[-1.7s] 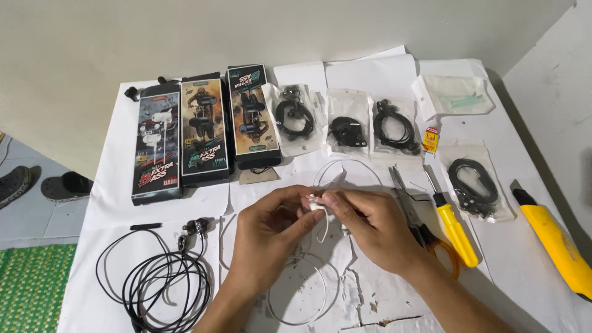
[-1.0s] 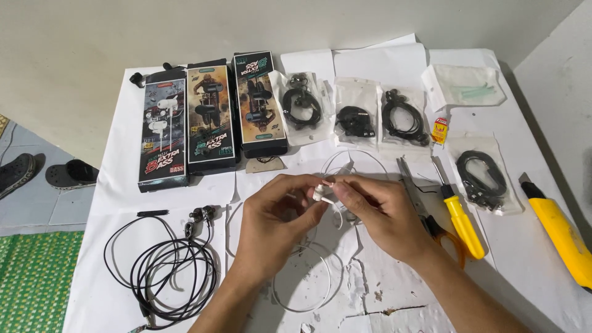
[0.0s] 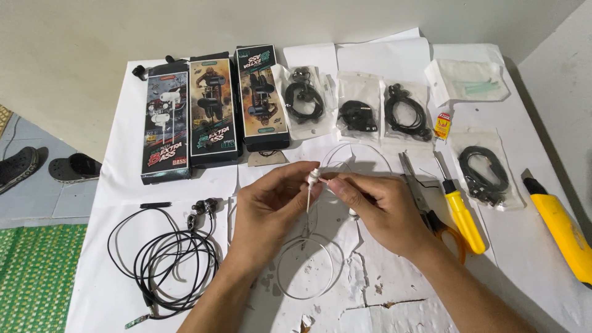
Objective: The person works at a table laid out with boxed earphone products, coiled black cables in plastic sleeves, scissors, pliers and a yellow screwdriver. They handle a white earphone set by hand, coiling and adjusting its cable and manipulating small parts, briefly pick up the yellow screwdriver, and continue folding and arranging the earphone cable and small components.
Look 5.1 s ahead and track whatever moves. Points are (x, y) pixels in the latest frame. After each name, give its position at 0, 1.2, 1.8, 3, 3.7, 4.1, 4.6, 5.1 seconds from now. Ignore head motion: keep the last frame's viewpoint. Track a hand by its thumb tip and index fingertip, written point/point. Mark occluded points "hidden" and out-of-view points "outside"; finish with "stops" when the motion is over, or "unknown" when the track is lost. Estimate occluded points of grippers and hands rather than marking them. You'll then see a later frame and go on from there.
left hand: (323, 191)/(317, 166) (312, 194)/(312, 172) (314, 193)/(310, 172) (303, 186)/(318, 173) (316, 194)/(311, 176) (319, 197)/(313, 179) (316, 194)/(310, 178) (319, 196)/(313, 183)
right hand: (338, 180)/(324, 196) (333, 184)/(325, 187) (333, 186)/(327, 191) (335, 191)/(334, 175) (333, 193)/(319, 175) (334, 193)/(319, 170) (331, 194)/(316, 172) (332, 191)/(317, 178)

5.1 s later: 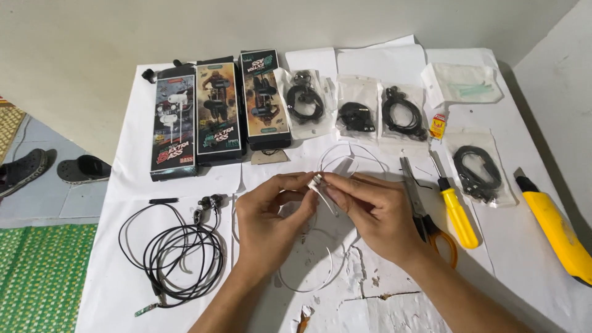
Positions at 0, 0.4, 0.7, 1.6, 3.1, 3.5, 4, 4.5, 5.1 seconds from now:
white wired earphones: (314, 183) (313, 179) (311, 178) (313, 182) (318, 182) (308, 181) (300, 173) (303, 179) (305, 173)
pink tweezers: hidden hidden hidden hidden (352, 190) (366, 180) (308, 194) stops
yellow utility knife: (556, 228) (556, 228) (556, 228) (556, 228) (556, 228) (556, 228) (556, 228) (550, 220) (397, 201)
left hand: (320, 193)/(313, 180) (317, 193)/(310, 176) (315, 194)/(307, 181) (316, 197)/(308, 191) (323, 197)/(322, 171) (319, 192)/(309, 167) (308, 183)/(301, 160) (305, 191)/(305, 163) (306, 186)/(306, 161)
right hand: (332, 188)/(318, 175) (332, 194)/(321, 172) (332, 196)/(322, 172) (330, 199)/(321, 176) (335, 193)/(334, 189) (353, 180)/(349, 151) (444, 203)/(456, 173) (531, 226)/(578, 201) (396, 217)/(397, 171)

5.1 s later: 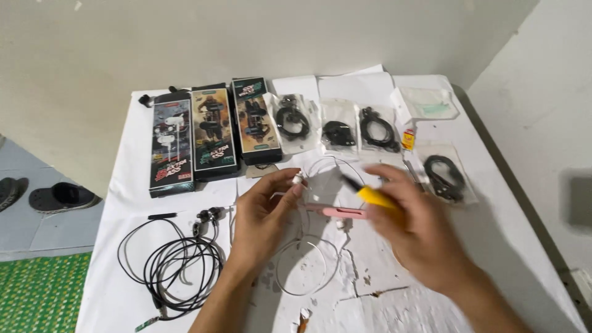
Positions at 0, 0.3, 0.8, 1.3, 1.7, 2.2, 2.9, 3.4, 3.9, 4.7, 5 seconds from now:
white wired earphones: (298, 179) (292, 172) (292, 173) (297, 173) (297, 174) (294, 175) (297, 173) (298, 174) (295, 173) (289, 169) (296, 170)
yellow utility knife: (377, 198) (314, 170) (323, 161) (323, 163) (315, 164) (310, 168) (323, 171) (324, 171) (309, 167) (338, 181) (338, 183)
left hand: (299, 190)/(298, 169) (294, 185)/(296, 163) (297, 185)/(299, 165) (299, 182)/(303, 165) (297, 183)/(302, 166) (297, 183)/(303, 169) (300, 183)/(304, 168) (302, 186)/(303, 167) (299, 185)/(298, 166) (288, 177)/(293, 161) (290, 179)/(297, 164)
right hand: (377, 212)/(376, 174) (311, 192)/(301, 155) (311, 195)/(296, 158) (311, 195)/(298, 161) (310, 196)/(296, 160) (308, 196)/(294, 166) (312, 195)/(298, 162) (309, 196)/(300, 158) (305, 194)/(297, 162) (325, 190)/(310, 159) (325, 183)/(301, 163)

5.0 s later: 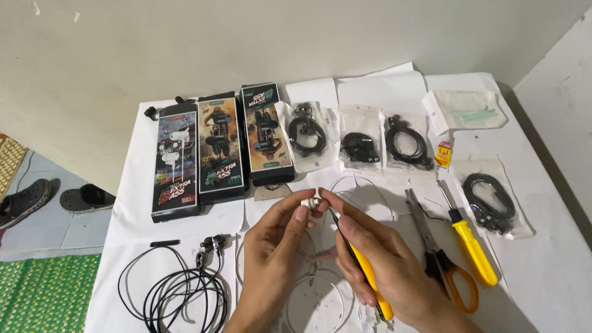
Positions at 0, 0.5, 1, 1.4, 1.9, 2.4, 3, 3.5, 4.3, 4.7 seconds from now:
white wired earphones: (312, 203) (315, 210) (318, 211) (317, 211) (310, 208) (314, 210) (322, 219) (314, 209) (316, 214) (317, 215)
yellow utility knife: (364, 263) (361, 268) (360, 270) (335, 235) (347, 240) (343, 239) (357, 246) stops
left hand: (305, 214)/(313, 193) (307, 216)/(318, 203) (317, 225)/(313, 207) (314, 228)/(309, 206) (311, 225)/(307, 203) (317, 228)/(314, 202) (324, 236)/(322, 208) (302, 217)/(316, 201) (306, 219)/(321, 202) (309, 219)/(323, 203)
right hand: (347, 225)/(318, 194) (341, 227)/(314, 195) (338, 229)/(316, 195) (333, 239)/(318, 195) (334, 244)/(323, 199) (338, 243)/(325, 205) stops

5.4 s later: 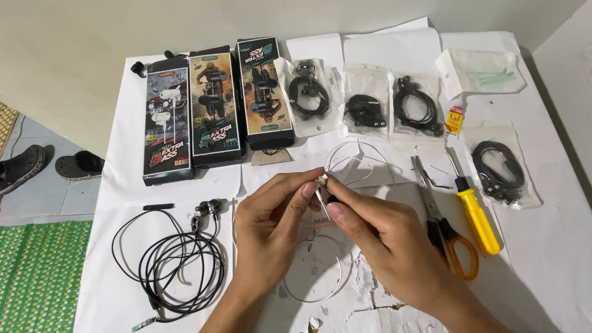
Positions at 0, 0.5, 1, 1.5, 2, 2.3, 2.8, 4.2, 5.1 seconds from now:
white wired earphones: (320, 182) (320, 181) (319, 178) (319, 183) (316, 195) (323, 206) (321, 206) (319, 196) (323, 197)
yellow utility knife: (339, 205) (340, 205) (341, 202) (361, 218) (371, 243) (367, 244) (371, 232) (367, 228) (365, 227)
left hand: (315, 193)/(323, 174) (315, 191)/(323, 172) (318, 193)/(318, 172) (309, 193)/(321, 175) (308, 209)/(317, 186) (317, 221)/(324, 194) (317, 220)/(319, 196) (313, 213)/(316, 192) (321, 219)/(319, 190)
right hand: (335, 218)/(327, 183) (337, 215)/(328, 180) (337, 215)/(327, 177) (336, 218)/(324, 169) (354, 224)/(325, 174) (343, 234)/(317, 179) (340, 237)/(319, 185) (336, 235)/(320, 178) (337, 232)/(322, 177)

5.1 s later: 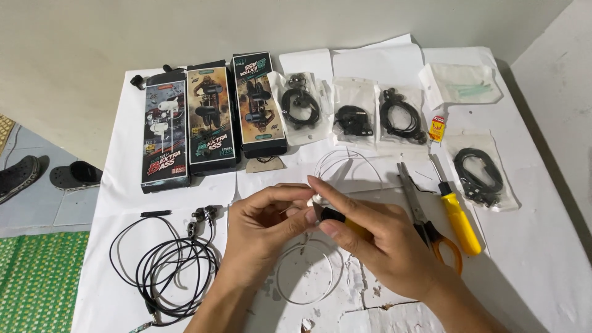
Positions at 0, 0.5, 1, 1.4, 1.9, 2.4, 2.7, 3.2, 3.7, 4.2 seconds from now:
yellow utility knife: (353, 227) (336, 215) (341, 210) (351, 225) (349, 227) (350, 229) (350, 228) (334, 217) stops
left hand: (312, 221)/(310, 194) (312, 218)/(309, 193) (308, 214)/(307, 192) (309, 213)/(307, 185) (301, 204)/(306, 190) (301, 206)/(307, 193) (301, 206)/(307, 192) (302, 206)/(307, 191) stops

